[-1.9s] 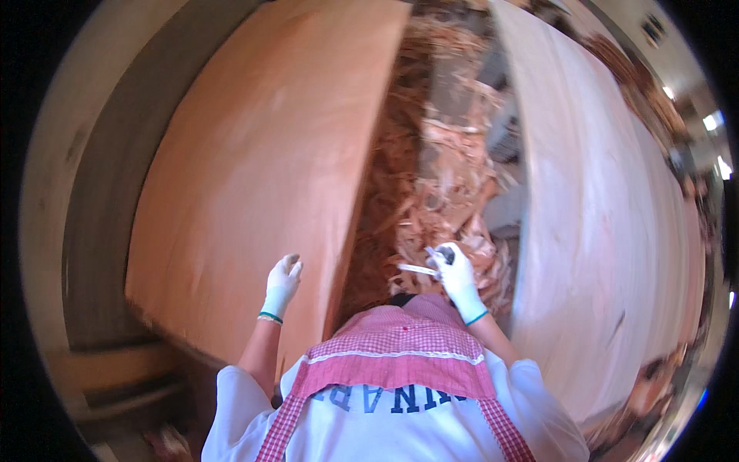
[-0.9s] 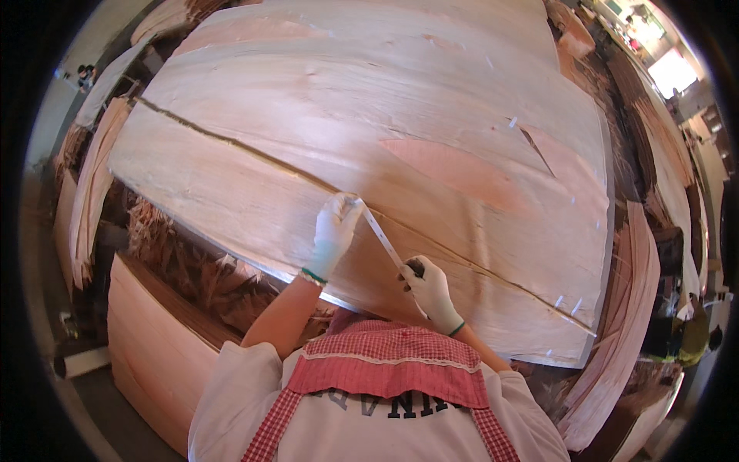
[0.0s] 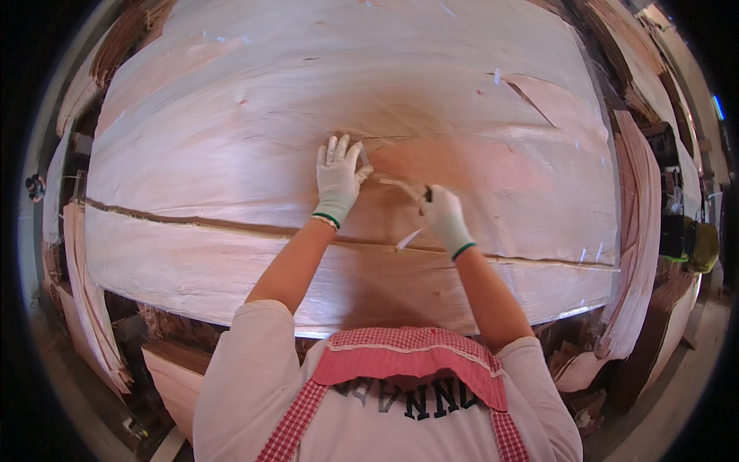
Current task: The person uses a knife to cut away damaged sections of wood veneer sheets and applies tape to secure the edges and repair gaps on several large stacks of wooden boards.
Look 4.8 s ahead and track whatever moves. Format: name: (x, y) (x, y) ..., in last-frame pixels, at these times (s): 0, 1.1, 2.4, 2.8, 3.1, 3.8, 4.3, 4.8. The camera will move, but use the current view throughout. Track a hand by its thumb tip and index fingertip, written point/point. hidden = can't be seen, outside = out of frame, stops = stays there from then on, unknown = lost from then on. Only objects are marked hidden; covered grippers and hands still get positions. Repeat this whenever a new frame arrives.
black-handled knife: (428, 195) (510, 214) (540, 179) (520, 220) (491, 204) (582, 257) (529, 230) (532, 237)
white tape strip: (402, 188) (495, 194) (518, 170) (513, 183) (501, 197) (579, 225) (526, 184) (524, 193)
left hand: (367, 166)/(359, 146) (491, 171)/(489, 170) unknown
right hand: (417, 201)/(424, 205) (503, 204)/(501, 208) (531, 182)/(533, 187) (514, 197)/(512, 197) (486, 201)/(488, 203) (581, 231)/(577, 235) (535, 197)/(529, 202) (530, 204)/(525, 209)

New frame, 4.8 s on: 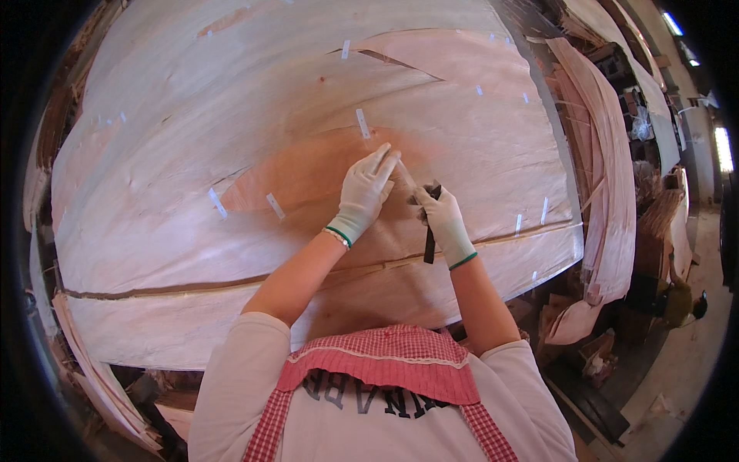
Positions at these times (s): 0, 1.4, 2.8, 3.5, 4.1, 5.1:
black-handled knife: (431, 226) (450, 179) (384, 327) (218, 401) (106, 394) (84, 349)
left hand: (389, 182)/(397, 155) (402, 182)/(399, 167) (269, 316)/(245, 307) (234, 438)/(230, 437) (227, 424)/(229, 420) (130, 385)/(132, 385)
right hand: (418, 187)/(415, 194) (444, 180)/(448, 181) (360, 305)/(361, 306) (211, 403)/(215, 401) (101, 394)/(105, 395) unknown

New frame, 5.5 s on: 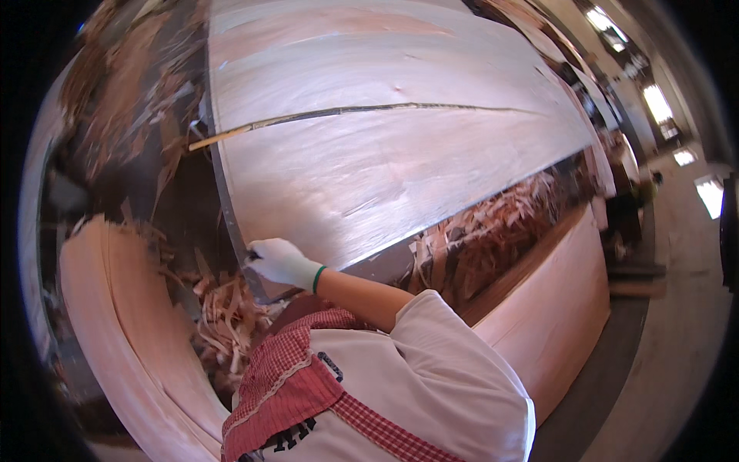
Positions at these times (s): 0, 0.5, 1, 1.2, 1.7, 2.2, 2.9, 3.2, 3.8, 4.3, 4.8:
black-handled knife: (253, 255) (278, 240) (291, 254) (288, 262) (201, 179) (198, 143) (186, 128) (214, 76) (264, 117) (268, 106) (238, 59)
long bamboo stick: (364, 109) (364, 109) (385, 120) (392, 118) (354, 64) (296, 36) (305, 13) (305, 13) (212, 97) (211, 84) (231, 115)
large patched wood veneer sheet: (369, 104) (369, 104) (369, 104) (369, 104) (369, 104) (369, 104) (372, 81) (366, 72) (400, 106) (395, 127) (381, 115)
left hand: (226, 371)/(229, 371) (152, 228)/(158, 225) (218, 148)/(225, 128) (227, 151)/(241, 135) (226, 81)/(223, 82) (200, 71)/(197, 75) (224, 21)/(222, 26) (237, 1)/outside (188, 89)/(193, 96) (207, 63)/(205, 68) (211, 49)/(215, 54)
right hand: (251, 260)/(256, 253) (271, 247)/(278, 230) (278, 258)/(293, 250) (274, 262)/(290, 267) (192, 168)/(204, 180) (195, 136)/(197, 146) (182, 122)/(190, 133) (209, 70)/(215, 80) (278, 99)/(275, 104) (259, 97)/(275, 110) (245, 42)/(250, 49)

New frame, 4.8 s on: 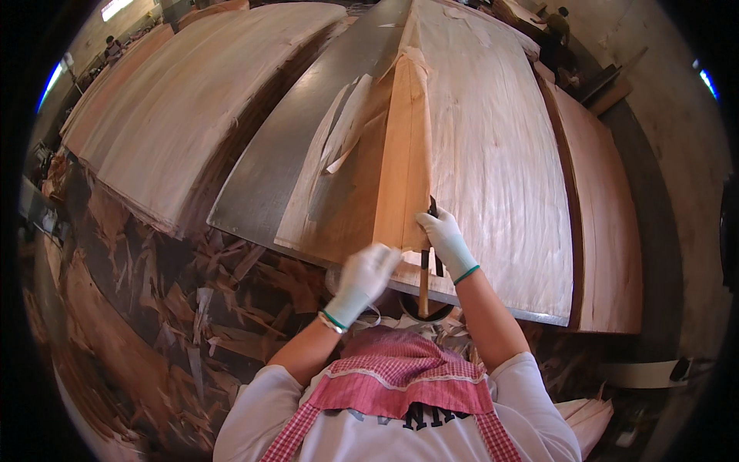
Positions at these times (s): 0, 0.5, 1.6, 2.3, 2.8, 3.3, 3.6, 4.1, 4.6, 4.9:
black-handled knife: (435, 234) (471, 214) (563, 272) (643, 306) (656, 309) (661, 310) (658, 303) (649, 309) (649, 307) (645, 303)
long bamboo stick: (424, 277) (476, 266) (536, 314) (628, 336) (643, 335) (649, 333) (646, 329) (639, 335) (641, 332) (637, 328)
large patched wood veneer sheet: (462, 162) (461, 159) (501, 169) (561, 190) (585, 198) (604, 229) (605, 228) (600, 243) stops
left hand: (396, 255)/(387, 254) (319, 258)/(320, 242) (413, 319)/(410, 311) (508, 295)/(511, 291) (549, 282)/(542, 274) (583, 282)/(579, 279) (582, 281)/(577, 279) (585, 297)/(576, 295) (593, 306)/(588, 304) (589, 306)/(585, 305)
right hand: (417, 214)/(416, 214) (463, 180)/(455, 189) (562, 247)/(555, 252) (645, 287)/(643, 293) (656, 295)/(656, 300) (660, 301)/(660, 304) (655, 301)/(655, 304) (649, 306)/(648, 308) (648, 306)/(649, 305) (644, 303)/(645, 302)

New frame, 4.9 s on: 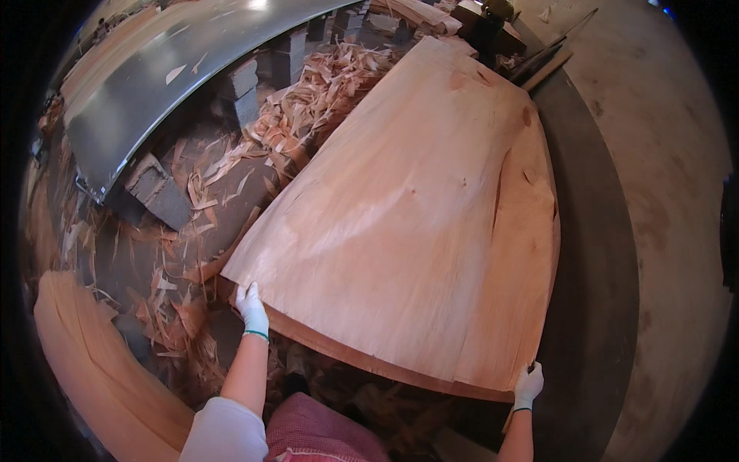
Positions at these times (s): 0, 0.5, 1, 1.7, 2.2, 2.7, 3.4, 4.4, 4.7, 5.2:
black-handled knife: (531, 368) (526, 376) (521, 381) (504, 384) (480, 410) (482, 419) (544, 425) (513, 410) (413, 383) (357, 392)
long bamboo stick: (507, 420) (509, 425) (505, 428) (484, 425) (472, 408) (484, 413) (546, 418) (538, 329) (476, 205) (322, 168)
large patched wood veneer sheet: (421, 225) (393, 244) (390, 257) (400, 307) (401, 301) (449, 254) (469, 253) (431, 212) stops
left hand: (253, 286)/(251, 282) (261, 300)/(264, 299) (266, 310)/(269, 314) (255, 312)/(254, 314) (338, 369)/(339, 351) (332, 371)/(335, 346) (332, 371)/(334, 345) (406, 360)/(394, 348) (443, 273)/(442, 288) (274, 287)/(273, 296)
right hand: (526, 366)/(532, 366) (521, 370)/(529, 371) (514, 377)/(524, 377) (497, 382)/(503, 386) (472, 411)/(485, 409) (481, 414)/(483, 418) (542, 421)/(545, 426) (510, 402)/(506, 411) (406, 379)/(403, 379) (346, 389)/(348, 393)

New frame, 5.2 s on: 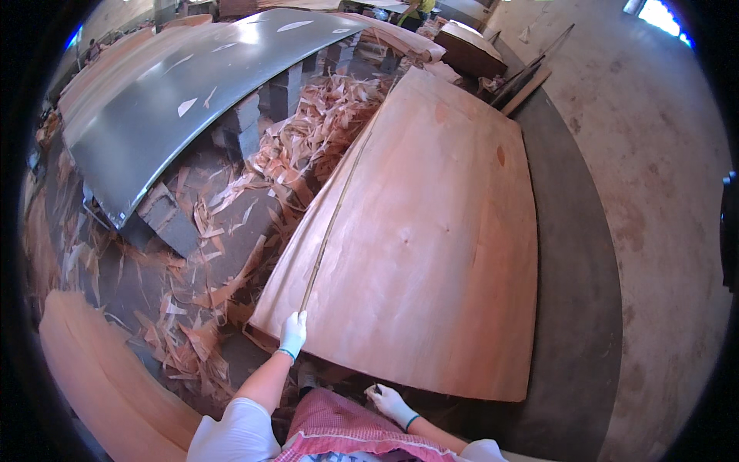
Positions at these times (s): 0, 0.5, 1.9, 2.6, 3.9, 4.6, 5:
black-handled knife: (376, 392) (337, 326) (249, 295) (214, 283) (74, 165) (63, 133) (71, 159)
long bamboo stick: (336, 214) (319, 270) (259, 245) (185, 305) (57, 189) (56, 150) (51, 142)
left hand: (303, 314)/(301, 321) (242, 415)/(239, 417) (246, 457)/(248, 461) (133, 364)/(129, 363) (43, 259)/(42, 257) (39, 210)/(39, 213) unknown
right hand: (367, 391)/(368, 393) (326, 303)/(322, 311) (240, 295)/(242, 300) (213, 272)/(210, 278) (73, 148)/(74, 152) (61, 135)/(63, 136) (71, 154)/(71, 157)

